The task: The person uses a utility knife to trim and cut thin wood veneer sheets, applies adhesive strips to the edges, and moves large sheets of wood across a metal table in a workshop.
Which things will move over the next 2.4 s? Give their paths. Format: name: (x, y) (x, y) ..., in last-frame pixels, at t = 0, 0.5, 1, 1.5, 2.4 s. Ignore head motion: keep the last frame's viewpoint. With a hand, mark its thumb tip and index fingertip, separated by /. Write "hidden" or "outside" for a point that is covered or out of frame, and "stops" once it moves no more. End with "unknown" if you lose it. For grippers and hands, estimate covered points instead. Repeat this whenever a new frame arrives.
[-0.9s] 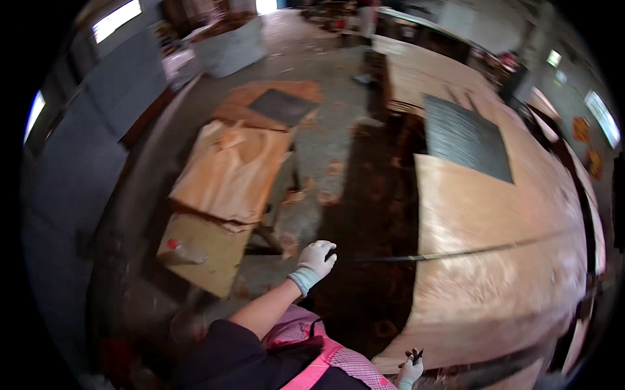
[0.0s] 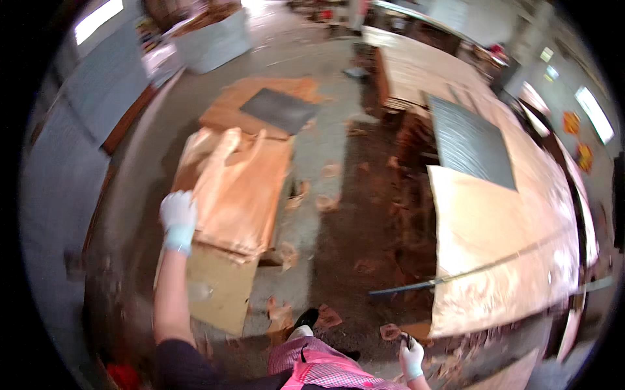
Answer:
torn wood veneer piece: (215, 163) (462, 181) (552, 283) (544, 316) (558, 258)
utility knife: (406, 340) (430, 371) outside (486, 385) (540, 325)
left hand: (193, 202)/(188, 197) (383, 212)/(400, 190) (527, 298)/(528, 296) (551, 299)/(551, 299) (546, 262)/(545, 262)
right hand: (402, 341)/(401, 337) (428, 371)/(427, 365) outside (484, 384)/(482, 382) (540, 325)/(539, 323)

